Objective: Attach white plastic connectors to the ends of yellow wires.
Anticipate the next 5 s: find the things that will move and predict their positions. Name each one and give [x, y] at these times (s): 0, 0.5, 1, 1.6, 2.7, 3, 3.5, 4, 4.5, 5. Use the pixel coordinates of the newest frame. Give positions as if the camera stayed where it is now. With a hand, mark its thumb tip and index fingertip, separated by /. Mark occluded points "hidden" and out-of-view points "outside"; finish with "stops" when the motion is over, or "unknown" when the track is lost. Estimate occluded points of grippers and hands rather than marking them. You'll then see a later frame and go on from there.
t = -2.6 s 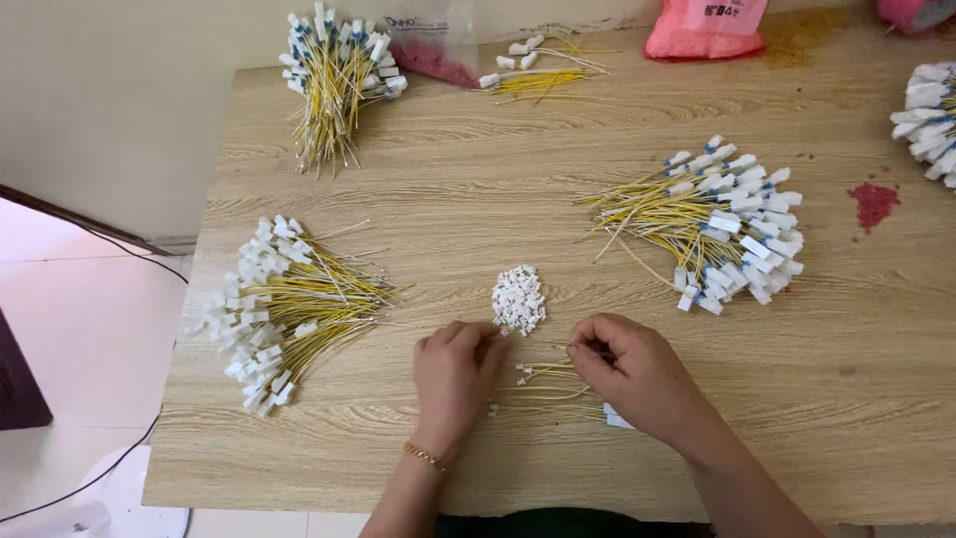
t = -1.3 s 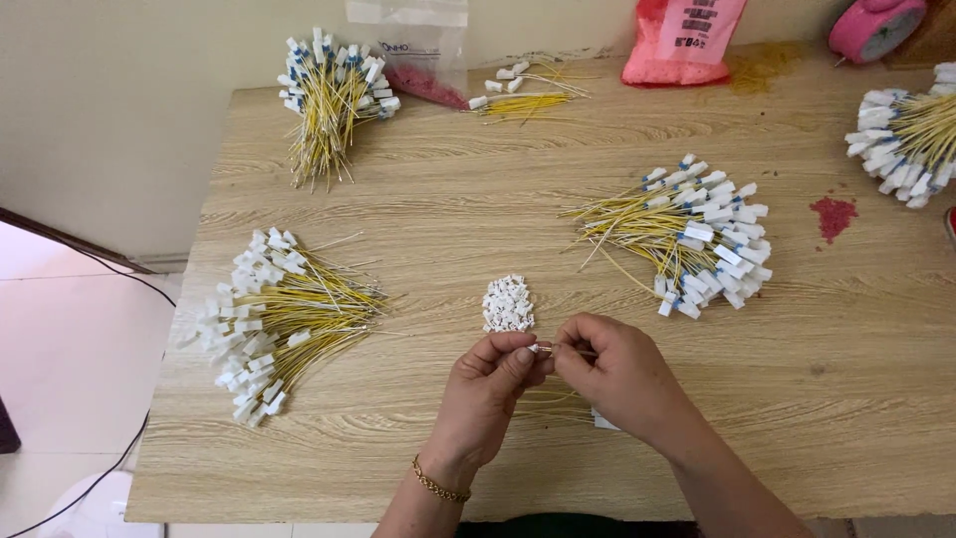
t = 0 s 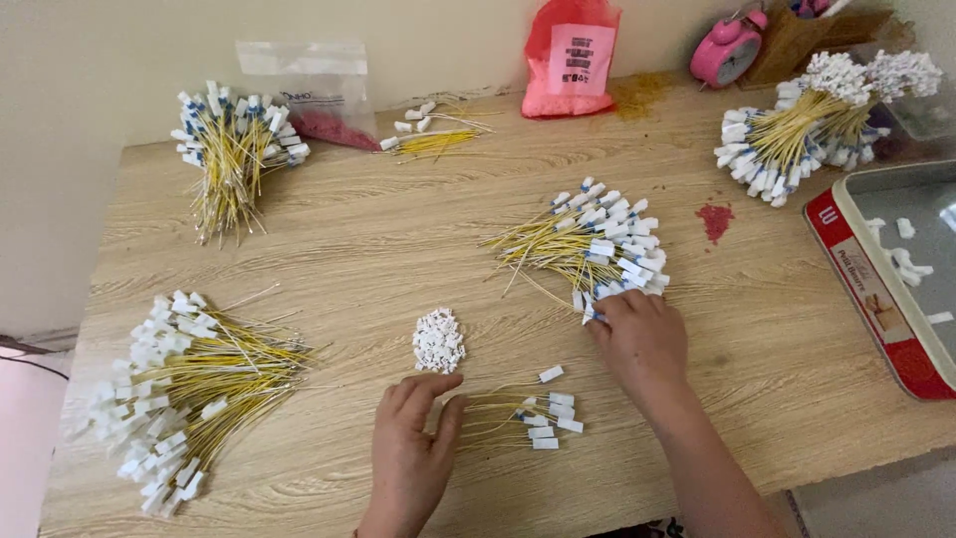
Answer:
yellow wire with white plug: [556, 296] [535, 372] [511, 378] [525, 371] [486, 394] [491, 408] [496, 388] [494, 386] [490, 392] [497, 387]
small white plastic connector: hidden hidden hidden hidden hidden hidden hidden [437, 376] [479, 392] [481, 386]
left hand: [458, 400]/[454, 381] [531, 377]/[530, 360] [473, 390]/[470, 378] [465, 394]/[464, 392] [476, 400]/[485, 393] [467, 414]/[467, 399] [424, 371]/[412, 364] [433, 385]/[433, 376] [472, 399]/[480, 392] [471, 396]/[480, 389]
right hand: [592, 323]/[601, 308] [558, 378]/[557, 359] [557, 382]/[552, 356] [587, 371]/[584, 338] [495, 397]/[498, 397] [493, 413]/[495, 405] [501, 394]/[500, 388] [502, 385]/[504, 387] [501, 392]/[503, 399] [498, 389]/[498, 390]

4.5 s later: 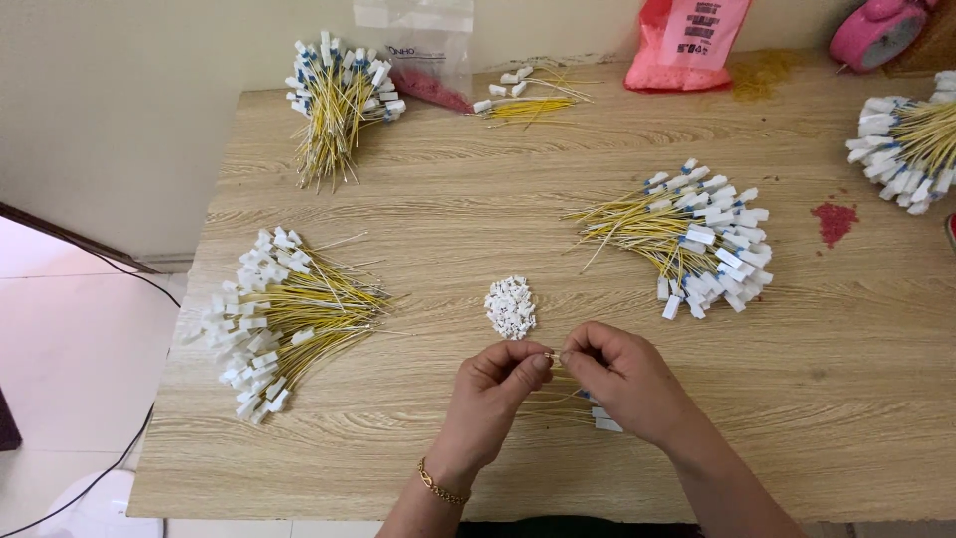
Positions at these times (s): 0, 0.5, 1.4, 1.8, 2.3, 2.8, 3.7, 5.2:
yellow wire with white plug: hidden hidden hidden hidden hidden [666, 218] [587, 329] [548, 355]
left hand: [540, 362]/[548, 356] [539, 359]/[547, 354] [540, 366]/[549, 357] [535, 370]/[542, 363] [516, 368]/[517, 356] [534, 357]/[533, 344] [527, 354]/[528, 355] [527, 355]/[539, 357]
right hand: [569, 359]/[570, 367] [567, 356]/[566, 358] [563, 366]/[567, 367] [555, 370]/[561, 371] [661, 287]/[686, 283] [697, 231]/[707, 218] [656, 332]/[660, 296] [553, 358]/[553, 358]

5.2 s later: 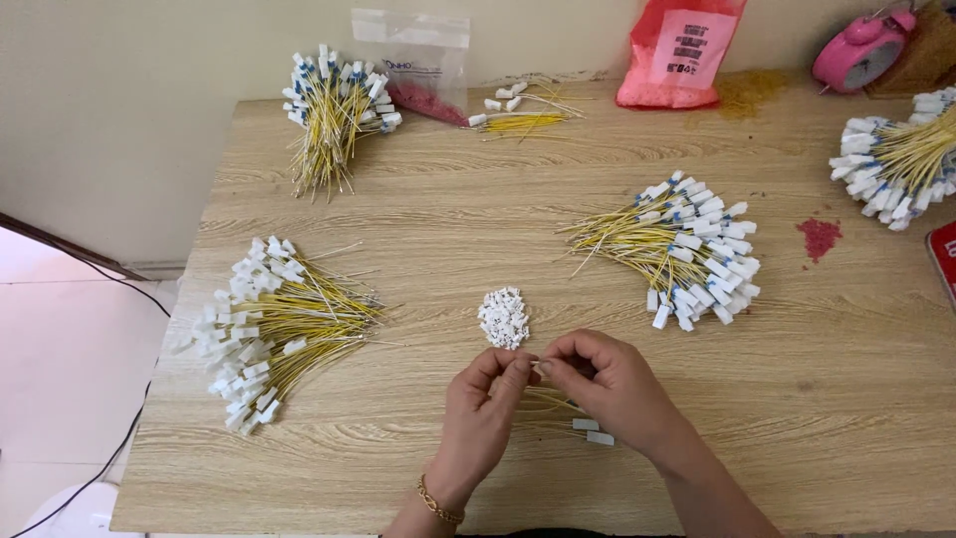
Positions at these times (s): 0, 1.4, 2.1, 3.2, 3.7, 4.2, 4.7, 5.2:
yellow wire with white plug: hidden hidden hidden hidden hidden [641, 235] [593, 317] [578, 336]
left hand: [523, 364]/[535, 367] [515, 360]/[498, 358] [526, 377]/[529, 367] [521, 377]/[526, 371] [514, 383]/[513, 375] [516, 383]/[516, 372] [568, 353]/[558, 304] [515, 359]/[515, 359]
right hand: [548, 367]/[549, 368] [561, 366]/[563, 370] [554, 373]/[556, 378] [541, 373]/[546, 374] [659, 293]/[677, 289] [669, 244]/[672, 231] [638, 320]/[652, 274] [626, 342]/[632, 293]

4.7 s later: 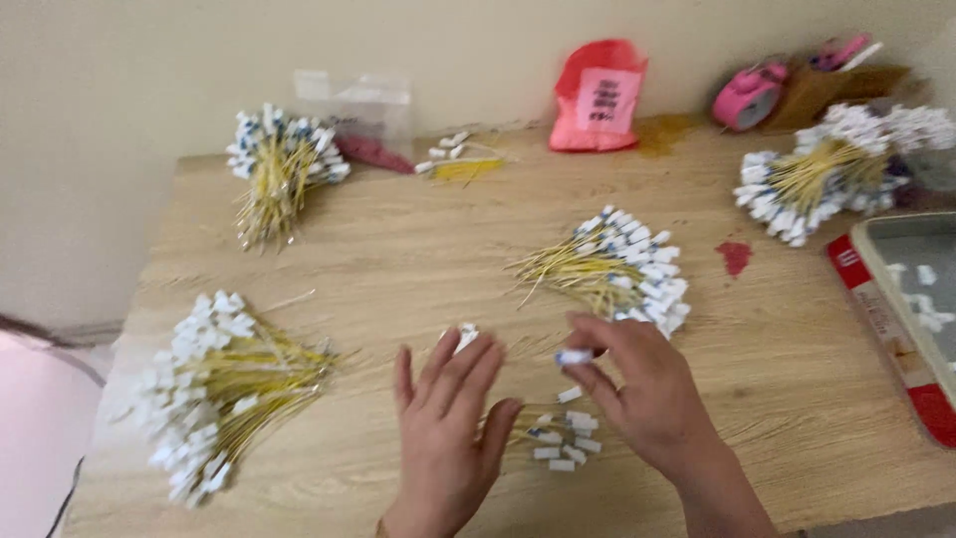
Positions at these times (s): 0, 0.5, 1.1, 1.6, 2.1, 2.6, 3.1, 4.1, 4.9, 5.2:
yellow wire with white plug: [535, 360] [523, 380] [494, 399] [508, 411] [525, 389] [524, 398] [511, 407] [510, 410] hidden hidden
left hand: [513, 399]/[498, 352] [464, 409]/[466, 408] [464, 403]/[483, 397] [469, 413]/[475, 418] [467, 403]/[457, 396] [472, 394]/[465, 391] [476, 410]/[479, 396] [484, 418]/[486, 408] [461, 426]/[462, 417] [467, 424]/[468, 415]
right hand: [576, 360]/[584, 315] [568, 382]/[569, 333] [501, 404]/[504, 401] [496, 416]/[498, 414] [528, 394]/[529, 397] [523, 403]/[525, 406] [512, 409]/[515, 413] [501, 411]/[505, 414] [579, 254]/[578, 247] [576, 261]/[570, 250]

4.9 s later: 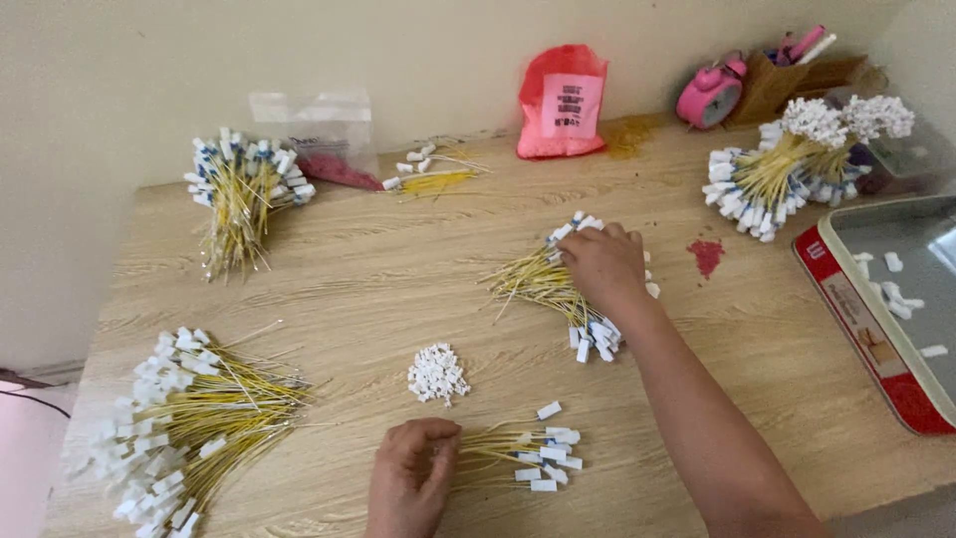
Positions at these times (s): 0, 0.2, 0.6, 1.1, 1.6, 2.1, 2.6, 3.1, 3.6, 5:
yellow wire with white plug: hidden [535, 263] [534, 266] [502, 407] [491, 409] [479, 410] [492, 423] [514, 401] [513, 403] [511, 423]
small white plastic connector: hidden hidden hidden hidden hidden hidden hidden [467, 393] [470, 384] [481, 424]
left hand: [451, 444]/[451, 435] [456, 442]/[457, 432] [453, 439]/[448, 419] [501, 410]/[501, 409] [462, 422]/[459, 423] [445, 419]/[467, 412] [453, 426]/[464, 428] [465, 403]/[460, 388] [470, 393]/[469, 381] [472, 433]/[475, 420]
right hand: [564, 258]/[562, 250] [561, 264]/[554, 253] [567, 264]/[567, 254] [534, 404]/[524, 379] [507, 420]/[502, 387] [491, 414]/[496, 406] [484, 431]/[483, 422] [511, 406]/[512, 406] [515, 408]/[515, 408] [497, 427]/[503, 424]

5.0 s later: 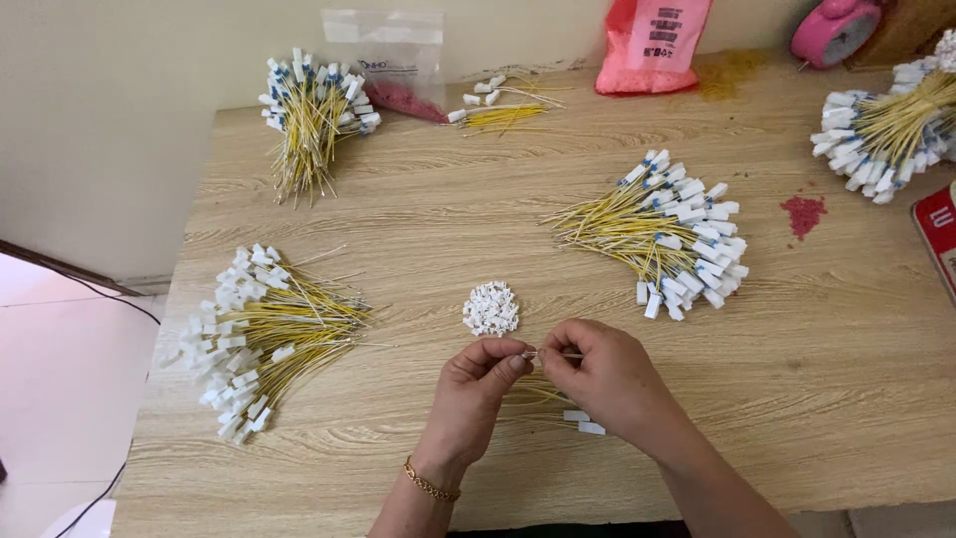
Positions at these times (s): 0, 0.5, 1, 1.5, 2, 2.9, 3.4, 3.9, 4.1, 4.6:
yellow wire with white plug: [559, 356] [534, 354] hidden hidden hidden hidden hidden hidden hidden hidden
yellow wire with white plug: hidden hidden [652, 208] [647, 189] [561, 337] [537, 349] [545, 355] stops
small white plastic connector: hidden hidden hidden hidden hidden hidden hidden [501, 337] [506, 341] [520, 352]
left hand: [519, 361]/[523, 350] [515, 363]/[521, 354] [505, 380]/[504, 367] [514, 359]/[507, 329] [558, 343]/[562, 335] [510, 348]/[526, 349] [511, 358]/[512, 358] [490, 348]/[481, 343] [508, 341]/[492, 341] [515, 358]/[517, 349]
right hand: [546, 356]/[551, 355] [535, 355]/[540, 354] [682, 218]/[679, 212] [680, 221]/[685, 203] [585, 339]/[566, 307] [544, 349]/[552, 343] [537, 360]/[538, 353] [552, 353]/[557, 356] stops

